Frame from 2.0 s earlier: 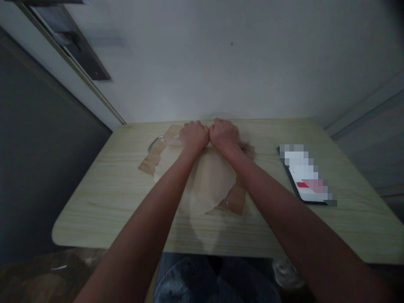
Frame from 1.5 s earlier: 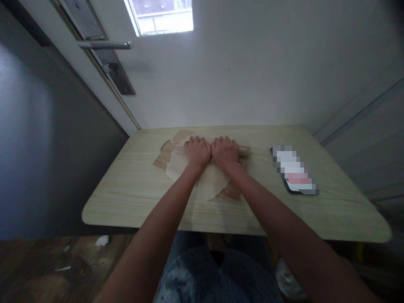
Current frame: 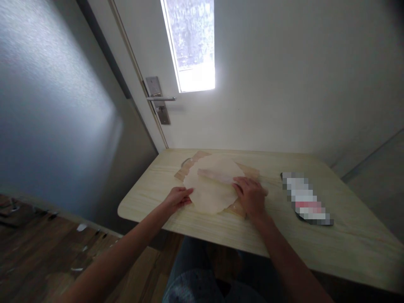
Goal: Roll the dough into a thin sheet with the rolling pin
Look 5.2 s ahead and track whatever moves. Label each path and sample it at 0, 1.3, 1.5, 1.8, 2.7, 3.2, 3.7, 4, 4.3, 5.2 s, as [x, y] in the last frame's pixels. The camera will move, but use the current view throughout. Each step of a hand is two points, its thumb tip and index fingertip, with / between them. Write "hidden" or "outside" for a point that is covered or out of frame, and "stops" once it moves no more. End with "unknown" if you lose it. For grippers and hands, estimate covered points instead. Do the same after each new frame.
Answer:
wooden rolling pin: [231, 181] [248, 167] [249, 167] [250, 166] [242, 171] [237, 180] [238, 186] [237, 179] [238, 175] [239, 182]
sheet of dough: [214, 183] [196, 159] [194, 155] [206, 173] [207, 178] [210, 181] stops
right hand: [234, 185]/[234, 182] [254, 176]/[258, 173] [254, 175]/[259, 173] [255, 175]/[260, 173] [247, 177]/[251, 175] [239, 184]/[242, 180] [245, 184]/[242, 177] [240, 170]/[240, 162] [239, 163]/[240, 156] [241, 179]/[240, 173]

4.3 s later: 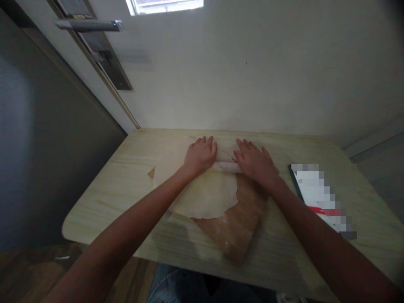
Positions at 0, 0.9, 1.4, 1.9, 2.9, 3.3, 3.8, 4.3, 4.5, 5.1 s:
wooden rolling pin: [234, 167] [236, 182] [236, 204] [235, 182] [245, 174] [268, 166] [265, 164] [303, 164] [307, 163] [279, 163]
sheet of dough: [197, 180] [197, 180] [197, 180] [197, 180] [196, 180] [196, 182] [197, 179] [213, 149] [234, 144] [205, 186]
left hand: [216, 144]/[213, 140] [216, 174]/[212, 165] [216, 215]/[210, 192] [218, 174]/[215, 160] [153, 186]/[155, 169] [169, 215]/[182, 190] [173, 200]/[185, 193] [227, 106]/[212, 118] [205, 82]/[201, 105] [205, 177]/[205, 159]
right hand: [236, 153]/[237, 141] [240, 178]/[238, 167] [245, 217]/[243, 195] [236, 178]/[235, 164] [252, 184]/[255, 172] [268, 179]/[275, 170] [266, 178]/[272, 169] [290, 177]/[300, 168] [295, 177]/[304, 169] [273, 176]/[282, 169]

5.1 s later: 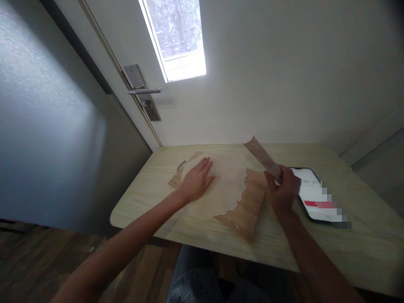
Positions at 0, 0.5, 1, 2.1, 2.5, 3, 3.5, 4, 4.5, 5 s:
wooden rolling pin: [268, 162] [256, 164] [246, 172] [222, 176] [222, 177] [222, 184] [223, 195] [227, 188] [226, 191] [226, 195]
left hand: [213, 176]/[212, 163] [235, 220]/[229, 192] [218, 253]/[219, 218] unknown
right hand: [264, 173]/[273, 168] [257, 174]/[264, 168] [250, 181]/[255, 174] [222, 166]/[225, 156] [223, 167]/[224, 159] [227, 178]/[226, 172] [232, 199]/[228, 187] [238, 176]/[237, 165] [239, 180]/[236, 170] [240, 188]/[238, 178]

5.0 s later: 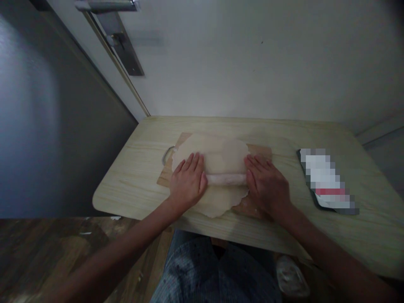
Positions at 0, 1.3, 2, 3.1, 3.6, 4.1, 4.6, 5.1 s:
wooden rolling pin: [231, 179] [229, 169] [229, 187] [230, 175] [230, 162] [231, 161] [230, 165] [230, 171]
left hand: [204, 174]/[204, 156] [204, 153]/[200, 138] [205, 184]/[203, 165] [210, 163]/[208, 150] [208, 135]/[205, 129] [210, 135]/[208, 137] [212, 144]/[208, 132] [213, 157]/[210, 142]
right hand: [248, 173]/[245, 160] [244, 157]/[241, 144] [250, 186]/[246, 171] [245, 168]/[244, 154] [237, 144]/[242, 131] unknown

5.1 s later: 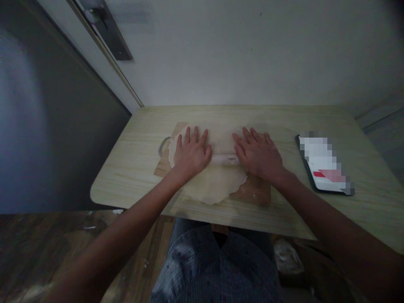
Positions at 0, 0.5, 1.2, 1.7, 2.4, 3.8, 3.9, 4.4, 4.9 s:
wooden rolling pin: [227, 160] [229, 169] [229, 178] [227, 159] [227, 148] [225, 173] [226, 176] [227, 164] [227, 152]
left hand: [210, 146]/[207, 130] [210, 164]/[209, 147] [212, 182]/[210, 160] [215, 145]/[210, 132] [213, 119]/[207, 118] [211, 171]/[204, 155] [211, 175]/[203, 157] [214, 152]/[210, 141] [216, 126]/[210, 130]
right hand: [236, 147]/[234, 135] [241, 165]/[237, 149] [244, 182]/[238, 163] [237, 146]/[237, 132] [233, 126]/[237, 117] [239, 173]/[237, 157] [240, 178]/[237, 161] [238, 156]/[236, 142] [236, 134]/[238, 121]

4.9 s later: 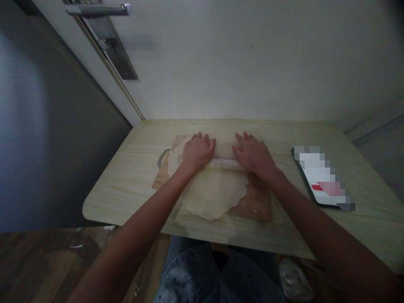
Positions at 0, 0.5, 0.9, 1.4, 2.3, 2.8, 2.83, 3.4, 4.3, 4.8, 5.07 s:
wooden rolling pin: [226, 164] [226, 161] [227, 168] [224, 185] [228, 172] [228, 161] [228, 161] [229, 165] [226, 184] [225, 192] [225, 181]
left hand: [214, 139]/[209, 143] [212, 135]/[208, 142] [211, 150]/[208, 145] [211, 183]/[207, 168] [221, 151]/[214, 146] [220, 132]/[213, 135] [219, 131]/[212, 135] [216, 144]/[212, 141] [214, 182]/[207, 168] [217, 197]/[205, 185] [219, 174]/[210, 158]
right hand: [234, 147]/[236, 135] [234, 141]/[236, 133] [235, 154]/[236, 144] [234, 189]/[234, 172] [236, 160]/[236, 149] [238, 144]/[239, 138] [238, 144]/[239, 138] [237, 151]/[239, 144] [234, 185]/[230, 171] [235, 199]/[229, 179] [229, 177]/[228, 162]

